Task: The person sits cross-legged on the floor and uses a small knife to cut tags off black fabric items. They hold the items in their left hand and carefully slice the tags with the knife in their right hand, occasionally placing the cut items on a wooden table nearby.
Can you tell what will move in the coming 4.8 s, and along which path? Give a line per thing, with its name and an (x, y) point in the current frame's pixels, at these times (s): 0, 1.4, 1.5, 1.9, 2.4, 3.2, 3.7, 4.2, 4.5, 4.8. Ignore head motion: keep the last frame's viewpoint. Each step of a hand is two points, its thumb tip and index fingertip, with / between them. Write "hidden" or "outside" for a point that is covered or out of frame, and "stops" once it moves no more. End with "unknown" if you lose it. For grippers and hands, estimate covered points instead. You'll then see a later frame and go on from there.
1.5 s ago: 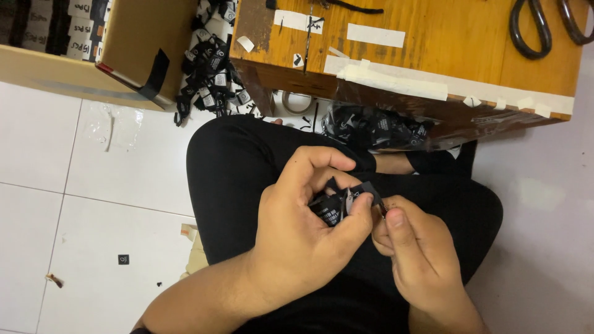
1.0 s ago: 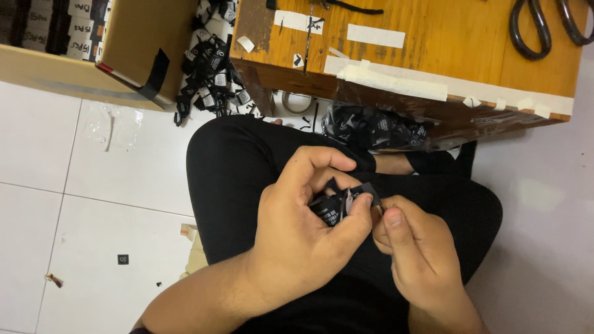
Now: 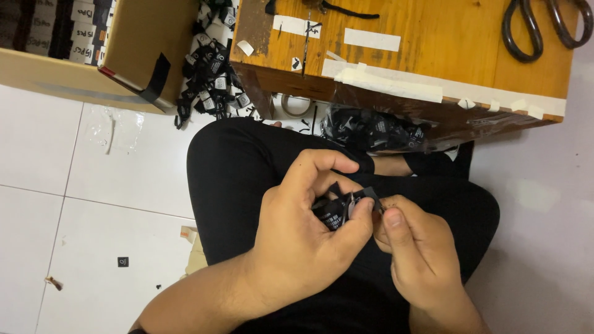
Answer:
bunch of black fabric labels: (345, 206) (343, 209) (344, 210) (343, 202) (356, 217) (355, 204) (358, 199) (359, 203) (363, 207) (359, 207)
small black thread snips: (381, 211) (376, 211) (377, 212) (423, 182) (416, 197) (424, 208) (430, 204) (443, 229) (437, 218) (438, 217)
left hand: (372, 201)/(356, 169) (369, 208)/(354, 171) (368, 206)/(353, 172) (363, 201)/(352, 169) (368, 218)/(383, 206) (373, 206)/(368, 188) (375, 196)/(370, 184) (381, 201)/(379, 188) (380, 207)/(382, 178) (379, 211)/(381, 181)
right hand: (389, 212)/(374, 239) (385, 213)/(367, 234) (385, 212)/(364, 230) (417, 190)/(389, 194) (387, 204)/(378, 202) (387, 209)/(383, 204) (399, 210)/(394, 184) (398, 216)/(405, 201) (392, 207)/(397, 200) (392, 211)/(391, 211)

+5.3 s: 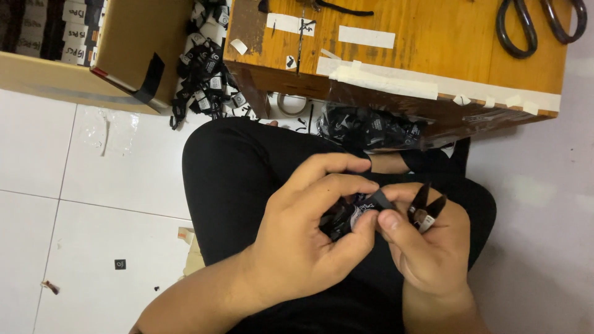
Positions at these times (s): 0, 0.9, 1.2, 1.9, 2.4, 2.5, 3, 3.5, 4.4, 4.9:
bunch of black fabric labels: (356, 212) (345, 202) (341, 202) (342, 204) (343, 203) (343, 203) (342, 203) (341, 204) (342, 209) (346, 212)
small black thread snips: (423, 212) (414, 206) (401, 209) (382, 212) (380, 210) (380, 210) (377, 209) (378, 210) (377, 210) (380, 215)
left hand: (371, 214)/(373, 186) (365, 203)/(361, 195) (361, 203)/(360, 197) (360, 206)/(360, 195) (360, 204)/(360, 195) (361, 204)/(361, 195) (359, 205)/(359, 197) (358, 206)/(358, 198) (360, 210)/(360, 201) (362, 215)/(362, 204)
right hand: (385, 211)/(378, 201) (376, 209)/(375, 200) (415, 207)/(371, 216) (396, 210)/(399, 249) (393, 209)/(389, 247) (391, 208)/(388, 246) (388, 209)/(383, 244) (389, 211)/(382, 246) (386, 212)/(370, 237) (389, 215)/(373, 243)

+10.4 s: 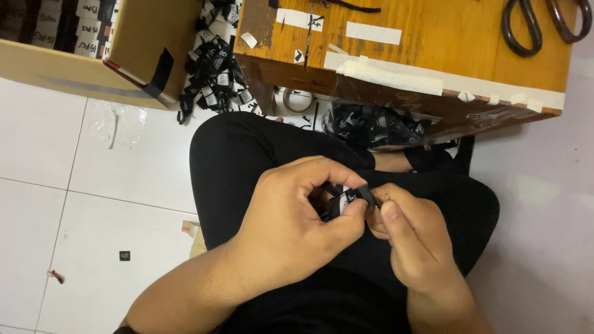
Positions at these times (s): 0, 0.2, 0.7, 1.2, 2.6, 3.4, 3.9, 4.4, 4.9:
bunch of black fabric labels: (346, 200) (346, 201) (346, 198) (344, 199) (344, 193) (353, 182) (358, 181) (348, 184) (349, 181)
small black thread snips: (379, 207) (379, 207) (377, 204) (374, 204) (418, 200) (421, 188) (413, 188) (409, 183) (417, 182)
left hand: (362, 204)/(362, 188) (362, 204)/(362, 188) (362, 202)/(363, 188) (360, 202)/(361, 188) (369, 198)/(370, 181) (364, 202)/(355, 197) (354, 195)/(344, 206) (371, 198)/(356, 158) (364, 183)/(361, 183)
right hand: (388, 205)/(369, 228) (388, 203)/(370, 230) (385, 202)/(368, 228) (382, 201)/(368, 228) (374, 197)/(378, 188) (376, 187)/(382, 174) (364, 190)/(377, 178) (364, 185)/(375, 181) (370, 184)/(382, 180)

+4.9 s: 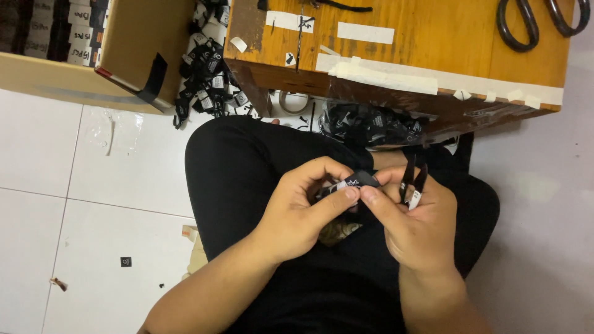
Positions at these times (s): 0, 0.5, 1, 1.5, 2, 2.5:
bunch of black fabric labels: (343, 187) (332, 205) (328, 196) stops
small black thread snips: (412, 186) (400, 190) (392, 202) (372, 209) (367, 206) (364, 204)
left hand: (357, 190)/(355, 190) (354, 206)/(350, 197) (348, 193)/(347, 192) (347, 191)/(349, 196) (346, 189)/(348, 195) (345, 187)/(348, 195)
right hand: (365, 189)/(377, 185) (357, 196)/(359, 191) (405, 197)/(370, 208) (385, 208)/(356, 229) (378, 206)/(353, 224) (375, 205)/(351, 224)

